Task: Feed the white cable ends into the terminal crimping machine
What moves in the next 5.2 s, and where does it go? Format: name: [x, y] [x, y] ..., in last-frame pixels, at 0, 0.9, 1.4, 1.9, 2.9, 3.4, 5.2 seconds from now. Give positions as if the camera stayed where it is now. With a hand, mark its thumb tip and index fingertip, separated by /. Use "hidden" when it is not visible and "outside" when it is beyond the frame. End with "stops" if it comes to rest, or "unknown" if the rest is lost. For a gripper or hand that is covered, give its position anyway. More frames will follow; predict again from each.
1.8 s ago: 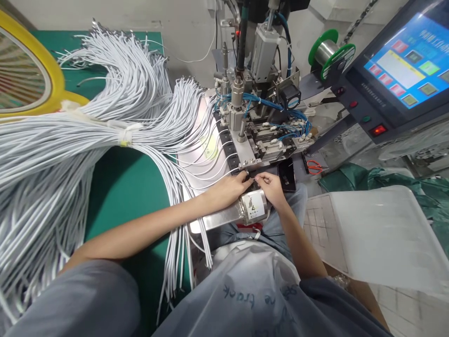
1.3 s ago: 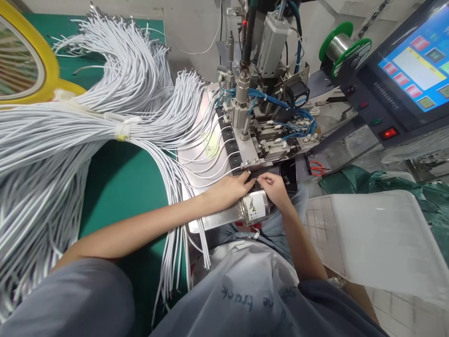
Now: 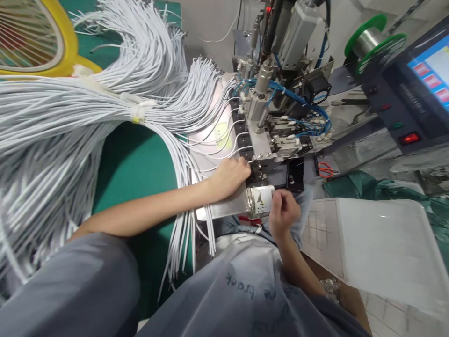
white cable: [248, 163] [241, 148] [241, 148] [241, 148] [241, 148] hidden hidden
white cable: hidden [268, 193] [272, 180] [271, 181] [263, 174] [263, 174] [228, 172]
left hand: [239, 169]/[242, 170] [275, 198]/[273, 196] [271, 181]/[277, 185] [266, 182]/[271, 188] [248, 177]/[257, 174] [250, 177]/[263, 172] unknown
right hand: [275, 194]/[269, 198] [267, 198]/[266, 201] [278, 181]/[274, 181] [275, 180]/[271, 188] [269, 173]/[267, 176] [267, 172]/[267, 176] [254, 191]/[251, 196]

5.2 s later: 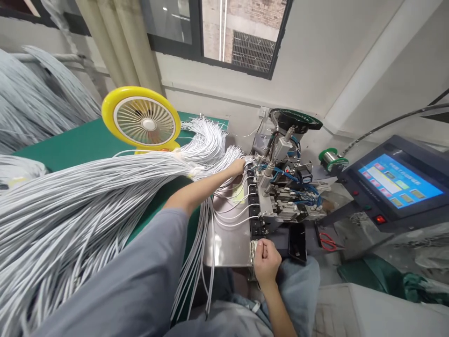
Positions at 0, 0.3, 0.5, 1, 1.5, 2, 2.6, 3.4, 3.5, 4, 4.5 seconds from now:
bunch of white cables with terminals: hidden [241, 157] [246, 140] [250, 175] [262, 198] [267, 205] stops
right hand: [261, 243]/[257, 248] [262, 239]/[257, 243] [260, 238]/[256, 239] [260, 242]/[256, 244] [298, 213]/[291, 209] [293, 203]/[290, 212] [282, 204]/[279, 211] [285, 202]/[282, 215] [286, 202]/[281, 214] [285, 203]/[279, 209] [278, 206]/[275, 208]

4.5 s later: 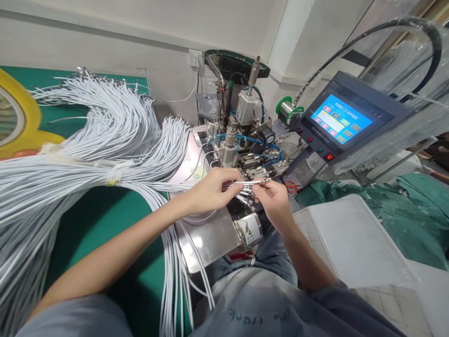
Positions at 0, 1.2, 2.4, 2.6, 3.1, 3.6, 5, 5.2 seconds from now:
left hand: [245, 185]/[238, 195] [246, 183]/[243, 190] [244, 178]/[244, 185] [244, 178]/[244, 185] [243, 180]/[241, 187] [242, 182]/[244, 186] [245, 184]/[241, 183] [242, 183]/[240, 181]
right hand: [252, 187]/[250, 190] [257, 184]/[255, 182] [260, 184]/[255, 181] [254, 192]/[255, 181] [255, 187]/[254, 182] [256, 187]/[253, 183] [256, 201]/[256, 193] [260, 202]/[258, 194]

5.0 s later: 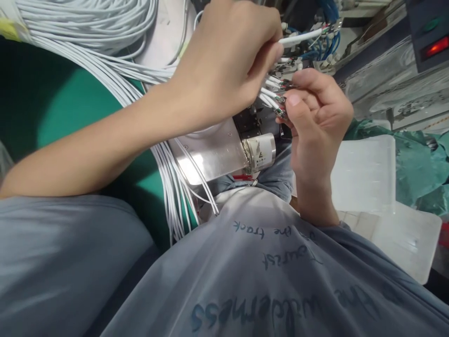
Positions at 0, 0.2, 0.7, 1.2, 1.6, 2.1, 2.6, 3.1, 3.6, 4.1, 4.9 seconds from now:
bunch of white cables with terminals: [270, 89] [270, 82] [271, 73] [269, 72] [269, 74] [268, 84] outside outside hidden hidden hidden
white cable: hidden hidden hidden hidden hidden hidden hidden hidden hidden [135, 73] [266, 123]
left hand: [275, 42]/[259, 60] [273, 32]/[259, 52] [278, 19]/[257, 48] [278, 13]/[259, 42] [278, 18]/[260, 45] [276, 54]/[267, 74] outside [153, 4]/outside outside [130, 29]/[133, 28] [256, 131]/[260, 122]
right hand: [288, 94]/[293, 78] [299, 96]/[297, 79] [298, 90]/[310, 71] [283, 100]/[294, 75] [281, 104]/[293, 78] [286, 115]/[296, 93] [250, 137]/[241, 133] [251, 136]/[241, 132] [254, 132]/[244, 128] [255, 143]/[243, 140] [273, 125]/[272, 126]

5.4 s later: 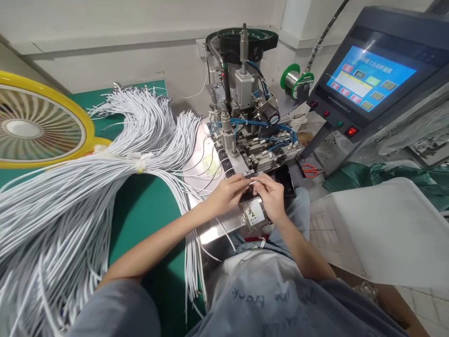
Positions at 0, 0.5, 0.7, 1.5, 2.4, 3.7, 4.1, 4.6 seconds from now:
white cable: [251, 183] [248, 188] [249, 188] [250, 190] [250, 188] [241, 190] [236, 183] [222, 174]
white cable: [226, 232] [226, 232] [226, 232] [226, 232] [226, 232] [226, 232] [208, 247] [247, 191]
left hand: [248, 187]/[254, 187] [248, 190]/[251, 193] [248, 190]/[250, 192] [245, 191]/[246, 194] [239, 194]/[248, 188] [230, 194]/[232, 199] [230, 191]/[232, 194] [248, 190]/[252, 193]
right hand: [254, 182]/[249, 181] [251, 185]/[248, 187] [252, 184]/[248, 187] [253, 187]/[254, 195] [254, 186]/[253, 189] [260, 185]/[261, 192] [221, 258]/[219, 265] [255, 189]/[254, 188]

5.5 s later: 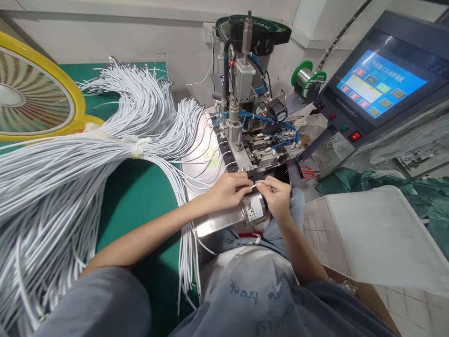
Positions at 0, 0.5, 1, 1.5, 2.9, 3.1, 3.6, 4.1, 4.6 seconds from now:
white cable: [253, 185] [252, 186] [252, 183] [251, 184] [250, 183] [248, 184] [243, 192] [235, 179] [226, 185]
white cable: [204, 245] [204, 245] [204, 245] [204, 245] [204, 245] [204, 245] [204, 245] [202, 248] [227, 230]
left hand: [252, 187]/[254, 190] [247, 185]/[247, 188] [241, 188]/[244, 189] [241, 189]/[249, 187] [241, 189]/[249, 186] [243, 191]/[249, 188] [235, 197]/[235, 200] [227, 184]/[229, 187] [254, 197]/[252, 200]
right hand: [257, 183]/[254, 187] [256, 185]/[259, 196] [257, 182]/[254, 184] [253, 183]/[252, 185] [252, 181]/[253, 184] [250, 184]/[253, 187] [257, 188]/[261, 194] [206, 250]/[206, 257] [239, 225]/[244, 235]

